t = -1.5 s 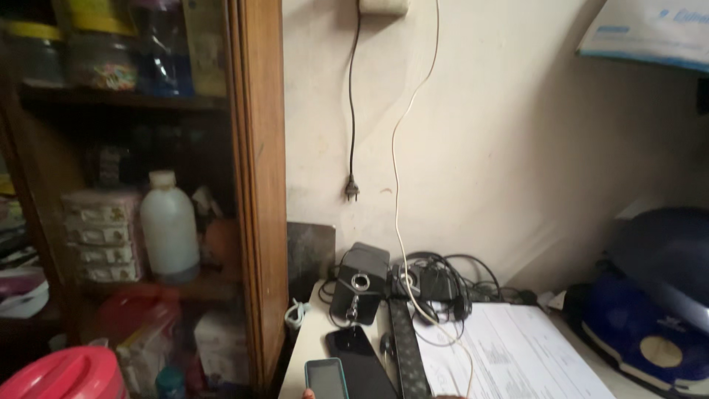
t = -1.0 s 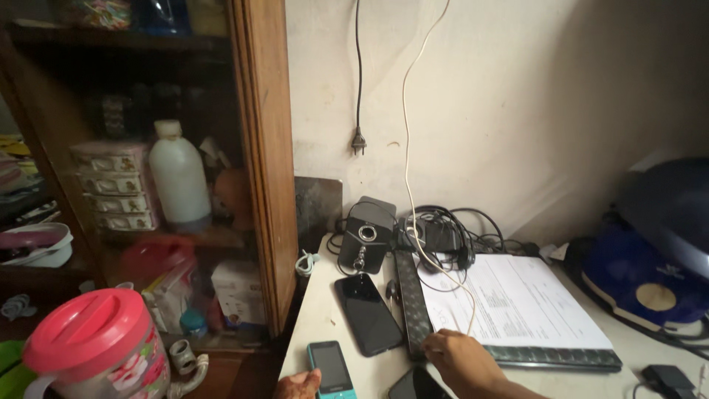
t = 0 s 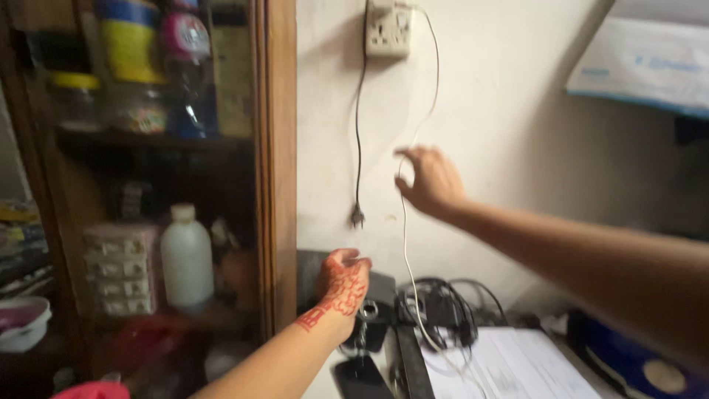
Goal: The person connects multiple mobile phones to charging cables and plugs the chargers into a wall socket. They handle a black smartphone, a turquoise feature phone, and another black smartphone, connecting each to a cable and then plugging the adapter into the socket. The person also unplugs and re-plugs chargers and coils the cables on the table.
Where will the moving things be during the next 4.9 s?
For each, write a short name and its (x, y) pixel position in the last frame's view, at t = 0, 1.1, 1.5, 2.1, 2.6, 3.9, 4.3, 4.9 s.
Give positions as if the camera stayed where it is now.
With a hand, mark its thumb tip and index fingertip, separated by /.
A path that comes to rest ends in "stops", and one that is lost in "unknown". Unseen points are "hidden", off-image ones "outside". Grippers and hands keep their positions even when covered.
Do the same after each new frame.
white charger with cream cable: (403, 13) outside (394, 1) (420, 132) (443, 191) (435, 254) (443, 339) (454, 364)
left hand: (368, 265)/(356, 257) (375, 156)/(369, 154) (377, 127)/(362, 116) (437, 169)/(419, 111) (428, 161)/(436, 183) (432, 238)/(420, 232) (436, 290)/(462, 316) (465, 324)/(472, 338)
right hand: (399, 180)/(399, 155) outside (388, 8)/(389, 1) (412, 139)/(418, 124) (483, 245)/(450, 253) (461, 333)/(447, 350) (461, 307)/(461, 313) (464, 356)/(469, 350)

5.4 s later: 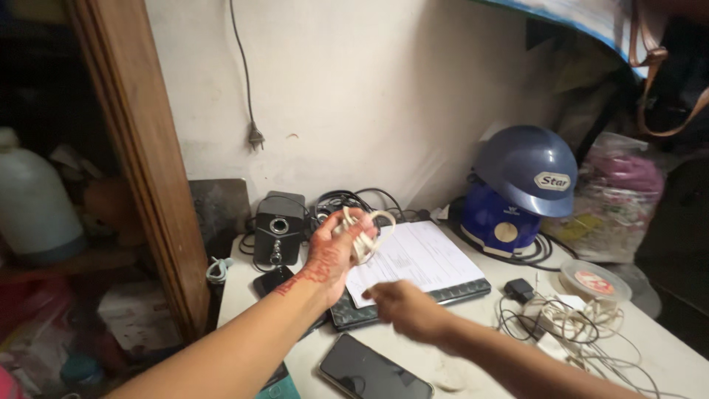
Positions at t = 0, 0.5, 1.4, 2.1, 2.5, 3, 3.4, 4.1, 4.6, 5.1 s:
white charger with cream cable: (361, 234) (372, 300) (350, 260) (284, 292) (178, 347) outside outside (161, 378) hidden hidden
white two-pin charger with white cable: (569, 304) (569, 304) (569, 304) (569, 304) (569, 304) (569, 304) (569, 304) (569, 304) (569, 304) (555, 294)
left hand: (367, 224)/(364, 219) (388, 256)/(392, 288) (374, 266)/(369, 251) (291, 299)/(295, 295) (196, 350)/(190, 346) outside outside (404, 303)/(389, 293) (500, 335)/(490, 322) (520, 323)/(510, 315)
right hand: (371, 291)/(363, 299) (391, 261)/(389, 257) (359, 296)/(345, 298) (307, 306)/(301, 316) (251, 336)/(253, 343) (242, 356)/(241, 354) (284, 339)/(282, 337) (516, 339)/(530, 318) (595, 300)/(595, 281) (548, 314)/(541, 280)

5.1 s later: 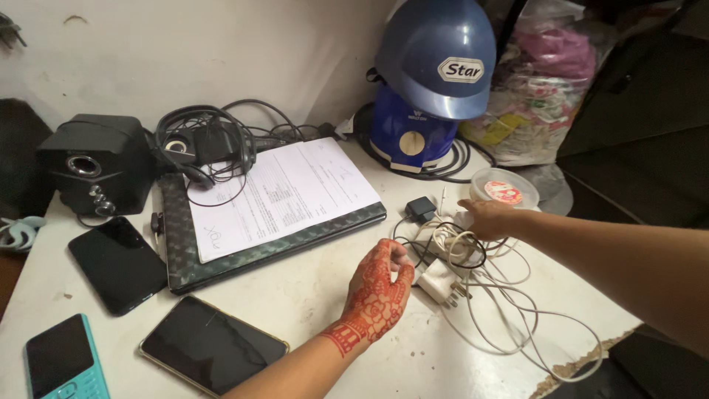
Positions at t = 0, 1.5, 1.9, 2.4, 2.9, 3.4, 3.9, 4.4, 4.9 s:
white two-pin charger with white cable: (465, 221) (350, 142) (65, 98) outside (100, 90) (222, 154) outside (155, 164) outside
left hand: (411, 265)/(402, 255) (348, 135)/(351, 126) (82, 83)/(98, 86) outside (97, 81)/(137, 86) (226, 130)/(273, 146) outside/(42, 101) (178, 147)/(207, 150) outside
right hand: (463, 239)/(460, 203) (395, 238)/(385, 237) (510, 247)/(498, 235) (545, 169)/(561, 167) (439, 175)/(454, 134) (309, 184)/(325, 96) (450, 201)/(445, 217) (387, 197)/(372, 147) (40, 15)/(103, 30)

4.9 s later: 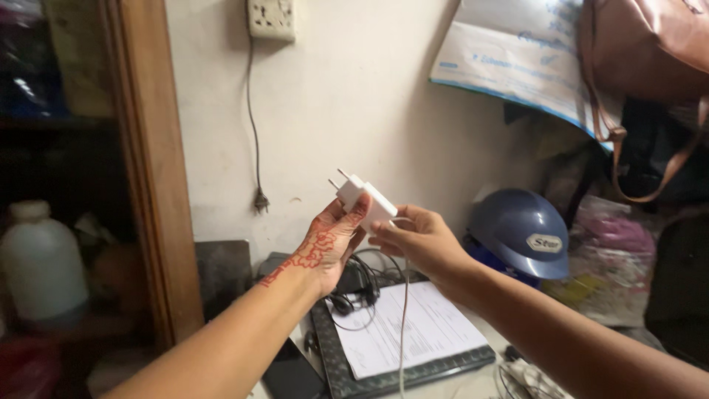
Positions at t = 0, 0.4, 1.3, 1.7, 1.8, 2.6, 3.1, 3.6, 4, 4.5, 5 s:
white two-pin charger with white cable: (367, 202) (334, 120) (293, 32) (276, 14) (267, 12) (268, 18) (268, 18) (268, 18) (343, 259) (392, 280) (435, 320)
left hand: (364, 200)/(366, 197) (327, 152)/(331, 163) (293, 130)/(292, 140) (290, 138)/(292, 147) (289, 142)/(291, 150) (294, 162)/(293, 168) (328, 238)/(327, 242) (372, 346)/(368, 349) (394, 397)/outside outside outside
right hand: (371, 222)/(370, 220) (346, 133)/(356, 116) (293, 41)/(290, 40) (285, 22)/(284, 27) (276, 19)/(271, 19) (293, 133)/(346, 95) (364, 333)/(389, 303) outside outside (429, 381)/(444, 364) outside

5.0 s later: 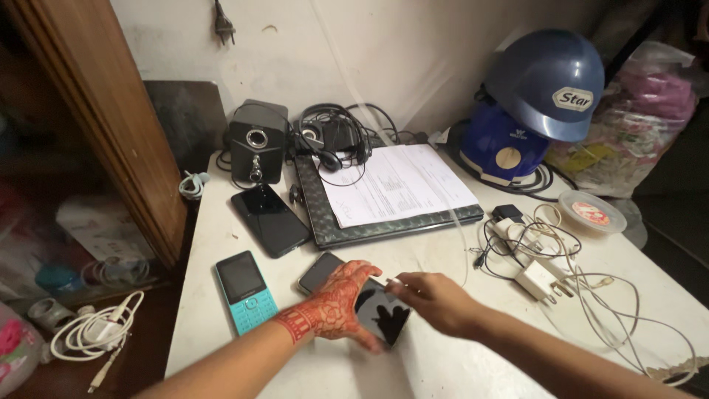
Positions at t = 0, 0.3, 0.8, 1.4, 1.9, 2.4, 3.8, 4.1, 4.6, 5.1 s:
white two-pin charger with white cable: (427, 188) (444, 161) (378, 157) (362, 112) (352, 92) (348, 22) outside outside stops
black smartphone in clear case: (357, 299) (365, 312) (393, 260) (422, 213) (491, 184) (466, 89) (336, 89) (339, 85) (349, 106) (343, 111)
left hand: (374, 344)/(373, 273) (346, 345)/(367, 285) (368, 316)/(362, 232) (372, 282)/(371, 197) (362, 266)/(400, 193) (349, 110)/(337, 105) (261, 69)/(351, 83) (264, 64)/(356, 78) (275, 82)/(366, 98) (274, 86)/(361, 103)
right hand: (391, 290)/(390, 290) (410, 286)/(414, 300) (412, 255)/(418, 273) (422, 229)/(424, 241) (416, 226)/(423, 250) (454, 152)/(437, 170) (362, 181)/(351, 198) (405, 119)/(402, 148) (388, 135)/(375, 153) (376, 148)/(365, 158)

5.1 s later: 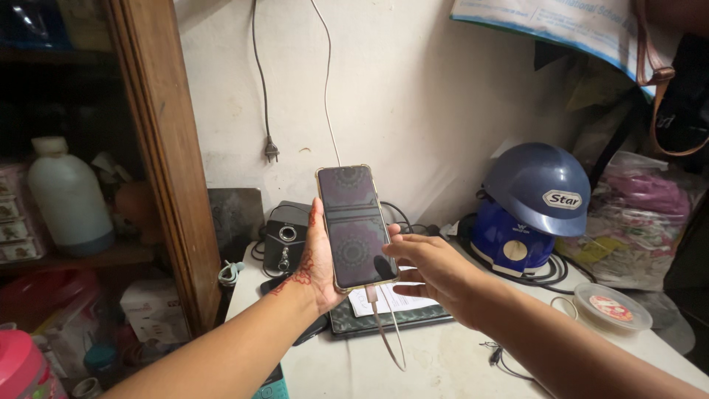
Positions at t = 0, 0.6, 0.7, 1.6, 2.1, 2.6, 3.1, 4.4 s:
white two-pin charger with white cable: (332, 133) (332, 133) (332, 133) (332, 133) (332, 133) (332, 133) (332, 133) (339, 159)
black smartphone in clear case: (357, 226) (358, 230) (358, 231) (356, 234) (353, 235) (348, 236) (345, 236) (337, 254)
left hand: (311, 196)/(376, 207) (313, 200)/(377, 212) (313, 200)/(378, 212) (310, 203)/(377, 217) (308, 204)/(374, 218) (302, 205)/(368, 219) (299, 205)/(364, 216) (290, 231)/(355, 234)
right hand: (387, 244)/(380, 250) (388, 251)/(378, 259) (387, 251)/(378, 258) (383, 257)/(375, 260) (381, 259)/(372, 260) (372, 256)/(367, 260) (369, 259)/(362, 262) (355, 304)/(347, 318)

